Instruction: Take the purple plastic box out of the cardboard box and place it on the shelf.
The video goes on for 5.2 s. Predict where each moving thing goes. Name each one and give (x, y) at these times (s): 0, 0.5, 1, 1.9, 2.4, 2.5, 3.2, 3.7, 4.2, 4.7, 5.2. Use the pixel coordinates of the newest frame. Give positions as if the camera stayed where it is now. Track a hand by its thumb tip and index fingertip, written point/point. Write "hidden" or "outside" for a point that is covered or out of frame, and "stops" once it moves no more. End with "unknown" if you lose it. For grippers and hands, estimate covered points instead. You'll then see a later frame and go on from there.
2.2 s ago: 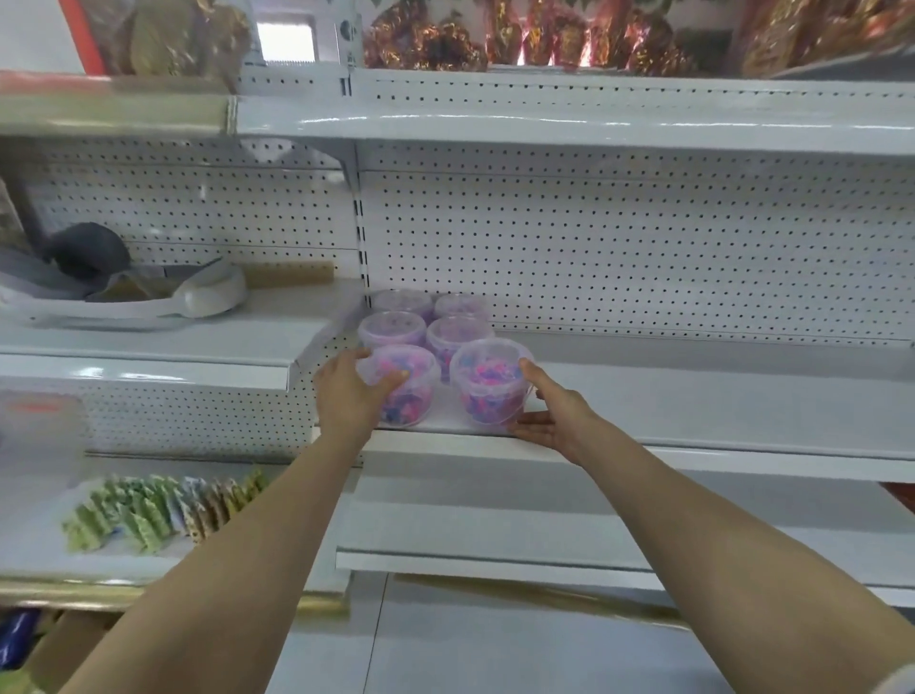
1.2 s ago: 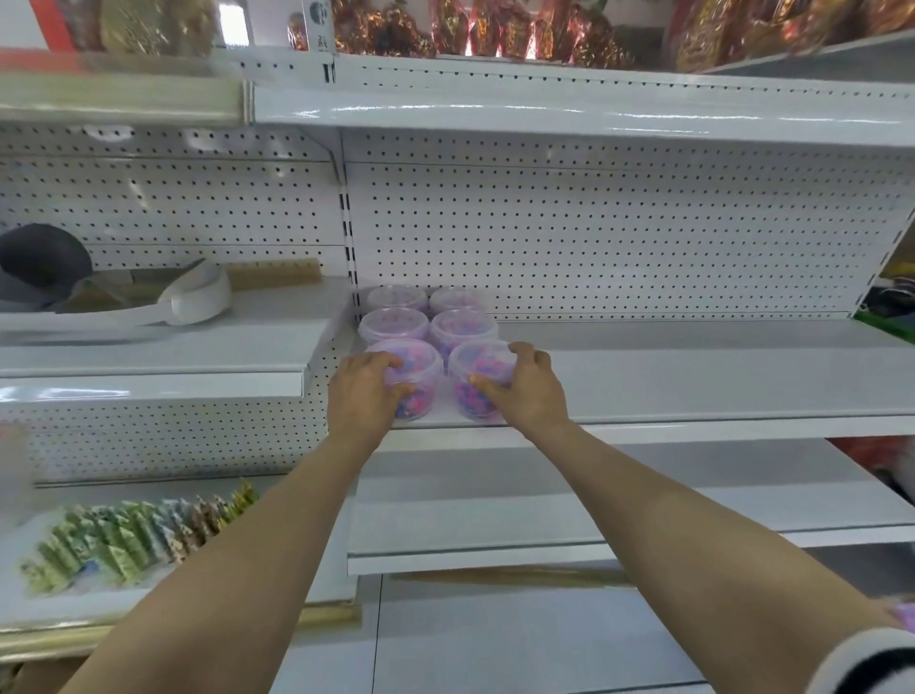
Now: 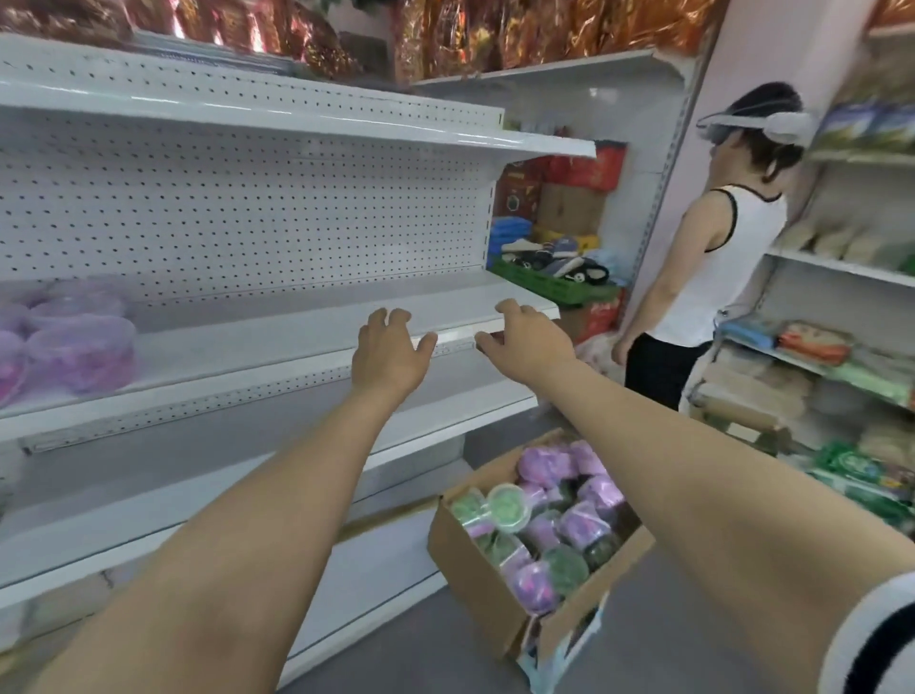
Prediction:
purple plastic tub: (543, 467) (543, 467) (543, 467) (553, 462) (564, 491) (564, 494) (560, 495) (524, 479) (403, 431) (319, 339) (262, 304)
purple plastic tub: (586, 458) (586, 458) (586, 458) (593, 457) (593, 454) (593, 454) (596, 452) (568, 453) (469, 406) (387, 306) (331, 280)
left hand: (431, 332)/(406, 313) (542, 387)/(519, 370) (554, 421)/(532, 418) (559, 441)/(544, 445) (557, 454)/(542, 473) (557, 457)/(541, 478) (568, 478)/(558, 492) (527, 470)/(519, 482) (399, 423)/(386, 447) (307, 322)/(289, 352) (253, 288)/(240, 318)
right hand: (481, 332)/(502, 306) (596, 386)/(613, 378) (607, 423)/(622, 422) (601, 440)/(612, 463) (600, 442)/(611, 460) (600, 442)/(610, 460) (603, 445)/(611, 458) (574, 441)/(581, 451) (482, 388)/(483, 402) (399, 290)/(400, 306) (343, 264)/(350, 276)

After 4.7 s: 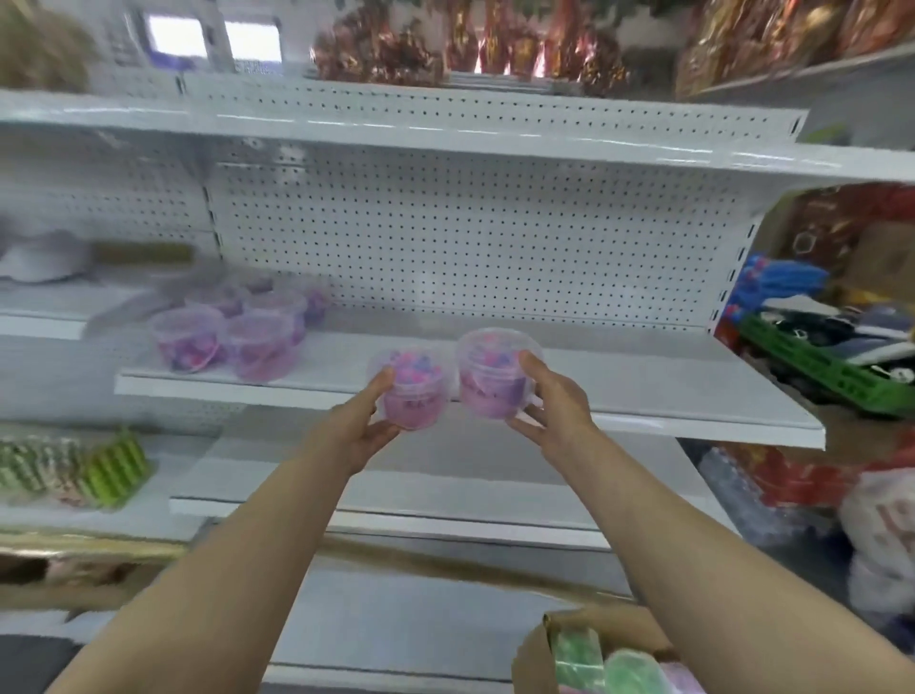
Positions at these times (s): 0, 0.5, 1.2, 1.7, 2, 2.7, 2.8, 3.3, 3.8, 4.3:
purple plastic tub: (413, 388) (383, 328) (364, 300) (371, 300) (376, 304) (370, 302) (368, 301) (354, 289) (353, 284) (334, 287)
purple plastic tub: (496, 372) (453, 320) (424, 284) (422, 291) (421, 301) (409, 300) (408, 300) (392, 289) (387, 285) (378, 290)
left hand: (396, 369)/(382, 393) (375, 314)/(366, 340) (362, 286)/(355, 306) (383, 288)/(363, 285) (390, 307)/(377, 292) (384, 306)/(372, 294) (379, 306)/(368, 293) (359, 293)/(360, 285) (369, 290)/(362, 280) (451, 291)/(439, 279)
right hand: (518, 355)/(522, 373) (476, 305)/(484, 318) (446, 276)/(457, 293) (442, 283)/(453, 299) (441, 295)/(450, 308) (406, 307)/(428, 304) (406, 311)/(427, 304) (394, 296)/(421, 286) (401, 292)/(425, 278) (486, 297)/(512, 289)

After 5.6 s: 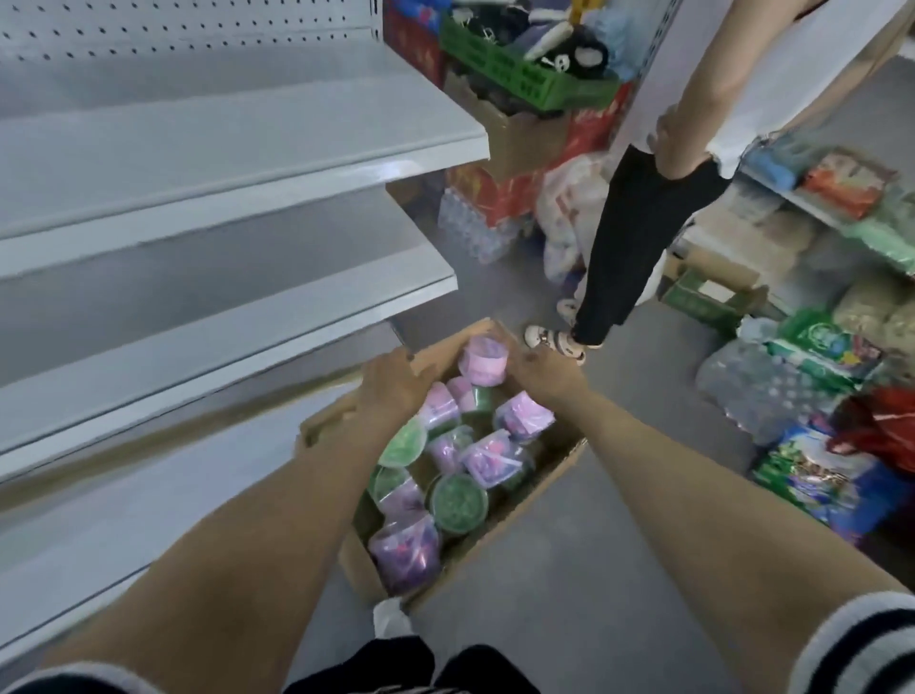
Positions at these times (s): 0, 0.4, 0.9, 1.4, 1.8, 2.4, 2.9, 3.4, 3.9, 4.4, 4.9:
purple plastic tub: (492, 459) (492, 459) (492, 459) (496, 459) (487, 467) (340, 512) outside outside outside outside outside
purple plastic tub: (523, 416) (523, 416) (519, 411) (517, 414) (510, 413) (426, 439) (29, 400) outside outside outside outside
left hand: (437, 364)/(409, 359) (464, 397)/(441, 409) (480, 424)/(462, 449) (478, 434)/(481, 463) (486, 456)/(480, 470) (329, 516)/(329, 525) outside outside outside outside outside
right hand: (508, 357)/(520, 366) (527, 380)/(541, 384) (511, 383)/(532, 399) (510, 385)/(529, 399) (510, 395)/(538, 413) (426, 427)/(443, 434) (16, 385)/(92, 395) outside outside outside outside

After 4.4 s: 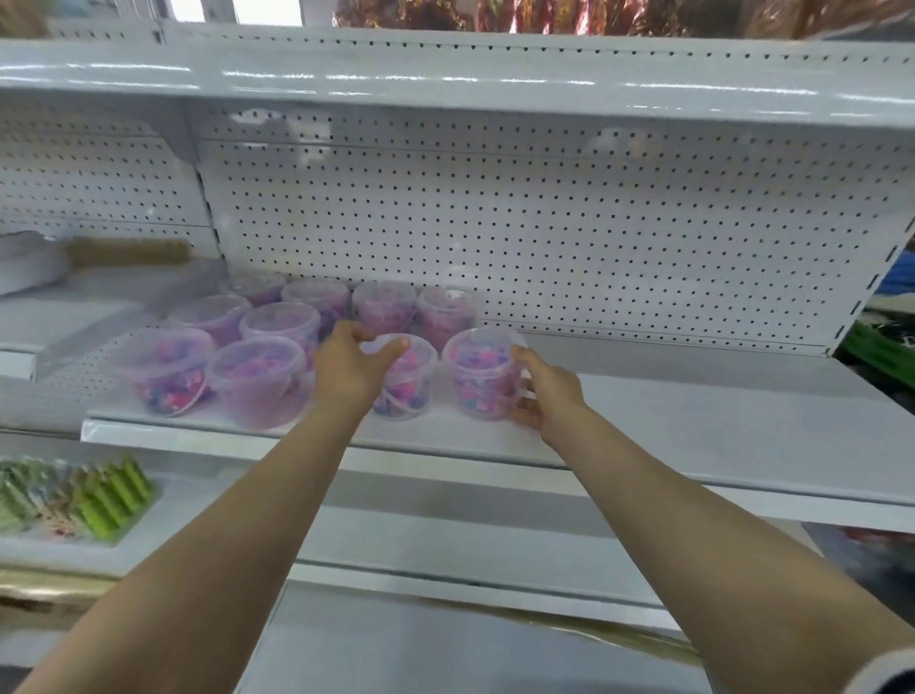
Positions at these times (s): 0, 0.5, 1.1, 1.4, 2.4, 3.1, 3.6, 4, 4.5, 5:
purple plastic tub: (400, 375) (405, 375) (384, 344) (386, 345) (372, 339) stops
purple plastic tub: (483, 372) (480, 376) (447, 350) (444, 351) (446, 342) stops
left hand: (404, 340)/(372, 344) (423, 374)/(403, 356) (392, 341)/(371, 336) (393, 341)/(368, 314) (798, 575)/(705, 482) outside outside unknown
right hand: (508, 352)/(515, 373) (465, 379)/(487, 359) (418, 345)/(457, 326) (424, 343)/(459, 321) outside outside outside outside outside outside

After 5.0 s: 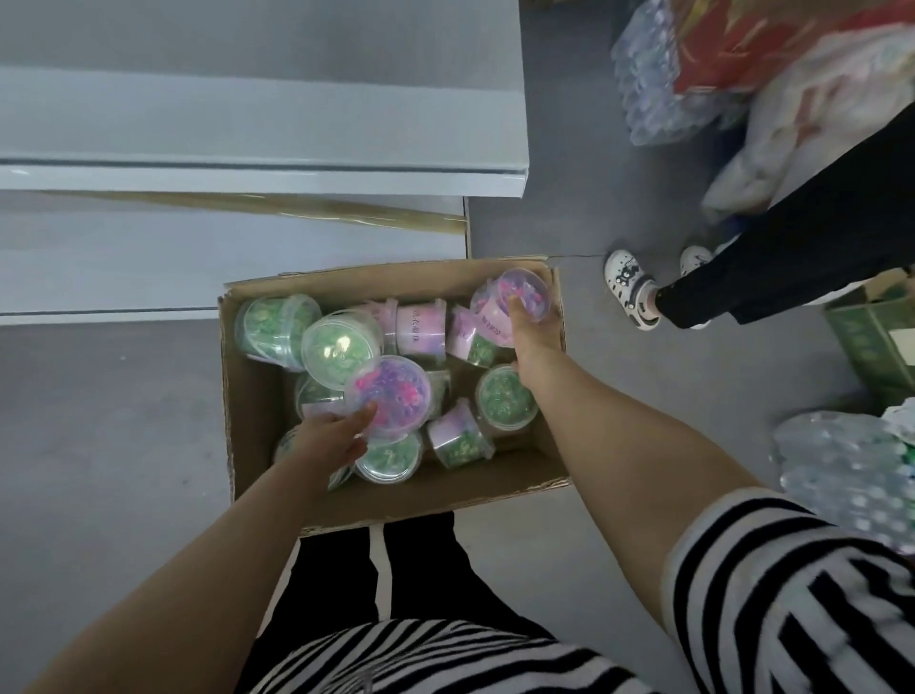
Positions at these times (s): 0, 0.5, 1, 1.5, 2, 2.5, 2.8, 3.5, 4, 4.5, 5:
purple plastic tub: (389, 396) (381, 401) (375, 411) (367, 416) (345, 436) (180, 460) outside hidden hidden hidden hidden
purple plastic tub: (515, 305) (474, 311) (465, 361) (443, 405) (430, 411) (322, 433) outside hidden hidden hidden hidden
left hand: (374, 406)/(367, 425) (370, 412)/(365, 431) (365, 418)/(362, 437) (361, 424)/(353, 443) (339, 453)/(332, 470) (130, 503)/(155, 501) outside unknown
right hand: (512, 292)/(541, 314) (465, 324)/(504, 302) (472, 320)/(504, 330) (457, 391)/(476, 412) (439, 418)/(453, 428) (307, 467)/(337, 460) outside/(12, 486) unknown

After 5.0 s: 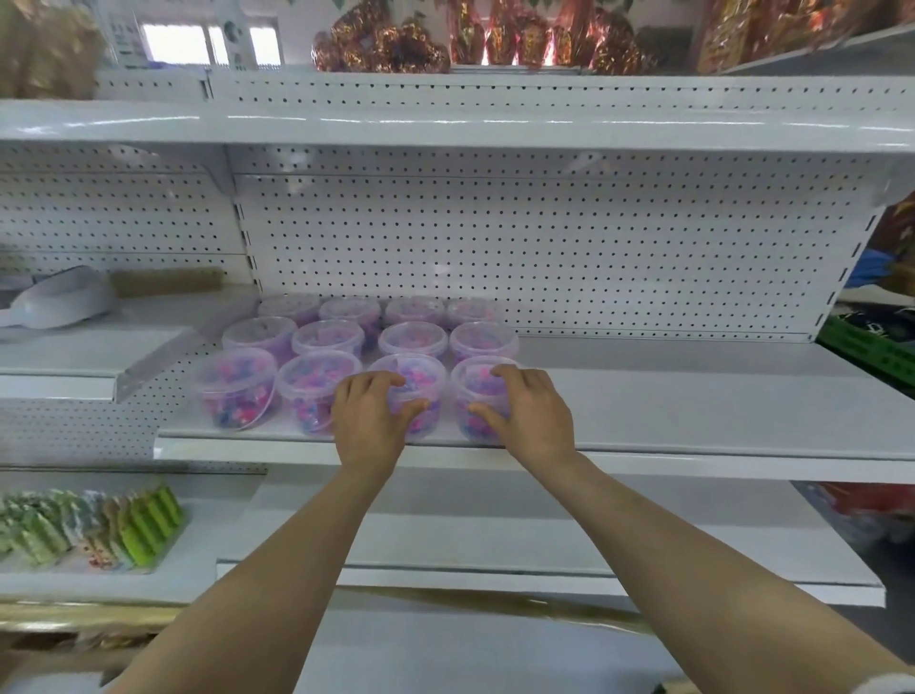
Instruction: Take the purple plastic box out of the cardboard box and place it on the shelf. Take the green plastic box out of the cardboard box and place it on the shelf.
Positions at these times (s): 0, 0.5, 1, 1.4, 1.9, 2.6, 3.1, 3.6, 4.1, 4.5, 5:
green plastic tub: outside outside outside outside outside outside outside outside outside (770, 693) (777, 522)
green plastic tub: outside outside outside outside outside outside outside outside outside outside (884, 512)
left hand: (424, 404)/(399, 385) (439, 390)/(408, 361) (630, 417)/(597, 377) (914, 532)/(846, 464) outside outside outside outside outside outside (825, 537)/(812, 557)
right hand: (471, 406)/(495, 378) (480, 396)/(502, 358) (709, 434)/(745, 392) outside outside outside outside outside outside outside outside

